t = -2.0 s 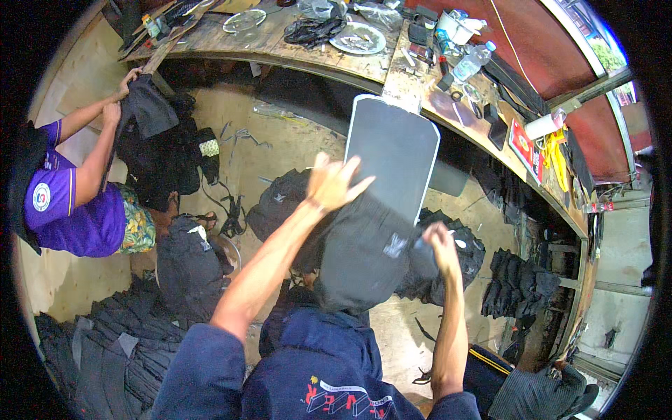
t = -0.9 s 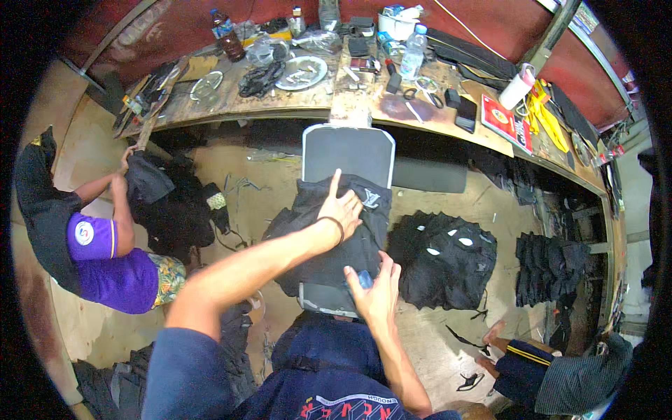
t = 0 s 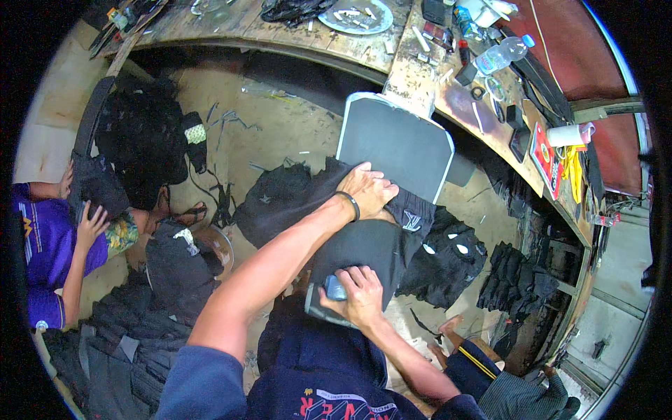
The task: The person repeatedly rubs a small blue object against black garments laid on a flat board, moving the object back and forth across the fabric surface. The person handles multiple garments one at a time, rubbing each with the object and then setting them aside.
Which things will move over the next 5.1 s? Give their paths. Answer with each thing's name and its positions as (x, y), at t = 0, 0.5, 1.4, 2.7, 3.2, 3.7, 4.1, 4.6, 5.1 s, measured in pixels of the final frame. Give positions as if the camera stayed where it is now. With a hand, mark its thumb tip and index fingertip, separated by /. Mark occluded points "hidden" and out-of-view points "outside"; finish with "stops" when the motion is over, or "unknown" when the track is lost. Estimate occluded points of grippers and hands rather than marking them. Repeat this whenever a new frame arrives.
small blue rubbing block: (335, 288) (360, 268) (317, 283) (379, 266) (367, 250) (359, 242) (348, 275) (425, 253) (449, 222)
black shorts with white patterned pocket: (357, 236) (364, 234) (359, 286) (385, 219) (389, 215) (393, 206) (387, 218) (372, 220) (378, 219)
left hand: (390, 218)/(385, 195) (390, 219)/(383, 195) (305, 301)/(301, 288) (412, 182)/(398, 116) (419, 181)/(425, 139) (424, 176)/(428, 151) (421, 167)/(421, 142) (319, 231)/(325, 225) (345, 158)/(317, 142)
right hand: (326, 274)/(342, 262) (346, 273)/(365, 266) (292, 283)/(322, 257) (371, 254)/(386, 247) (353, 265)/(366, 260) (351, 235)/(362, 225) (342, 272)/(354, 261) (414, 245)/(418, 250) (435, 214)/(460, 212)

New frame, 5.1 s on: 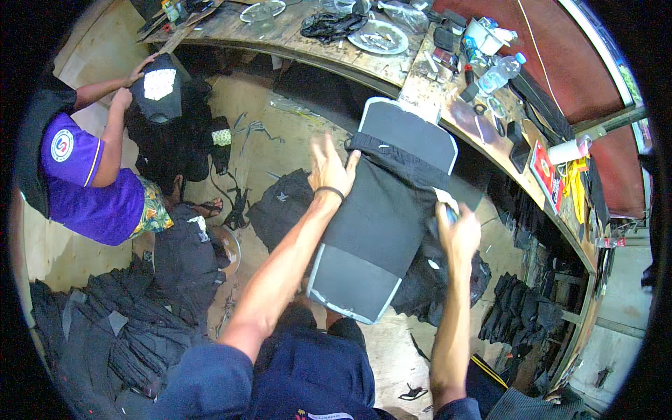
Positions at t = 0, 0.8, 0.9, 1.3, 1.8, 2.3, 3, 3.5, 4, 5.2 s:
small blue rubbing block: (452, 215) hidden hidden hidden (389, 313) (351, 268) (344, 254) (360, 257) (373, 263) (294, 235)
black shorts with white patterned pocket: (386, 208) (384, 210) (387, 211) (367, 261) (357, 266) (358, 206) (354, 205) (357, 212) (355, 212) (354, 270)
left hand: (362, 152)/(338, 137) (397, 179)/(389, 127) (381, 183)/(360, 144) (328, 273)/(326, 261) (346, 295)/(359, 251) (400, 233)/(435, 184) (406, 231)/(436, 182) (404, 226)/(431, 179) (402, 224)/(426, 177) (291, 270)/(292, 271)
right hand: (439, 205)/(462, 208) (411, 211)/(441, 208) (413, 209)/(440, 210) (386, 272)/(417, 259) (387, 293)/(392, 300) (343, 270)/(375, 248) (329, 263)/(350, 246) (343, 274)/(362, 256) (354, 274)/(374, 258) (288, 253)/(309, 224)

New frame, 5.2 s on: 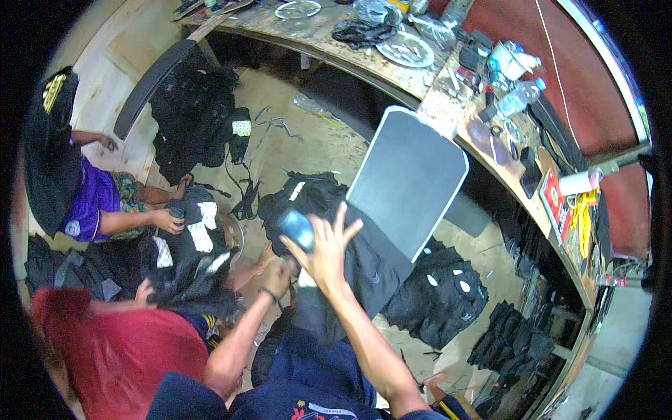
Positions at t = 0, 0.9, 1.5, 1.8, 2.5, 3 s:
small blue rubbing block: (297, 228) (443, 192) (445, 188) (446, 186) (372, 210) (361, 263)
black shorts with white patterned pocket: (352, 273) (385, 216) (379, 218) (378, 215) (394, 208) (394, 216)
left hand: (290, 265)/(290, 266) (398, 220)/(397, 182) (399, 215)/(376, 209) (394, 208)/(382, 185) (410, 203)/(405, 136) (411, 200)/(398, 129)
right hand: (289, 245)/(314, 220) (424, 185)/(455, 188) (428, 178)/(455, 185) (428, 177)/(453, 184) (351, 228)/(371, 209) (349, 260)/(369, 241)

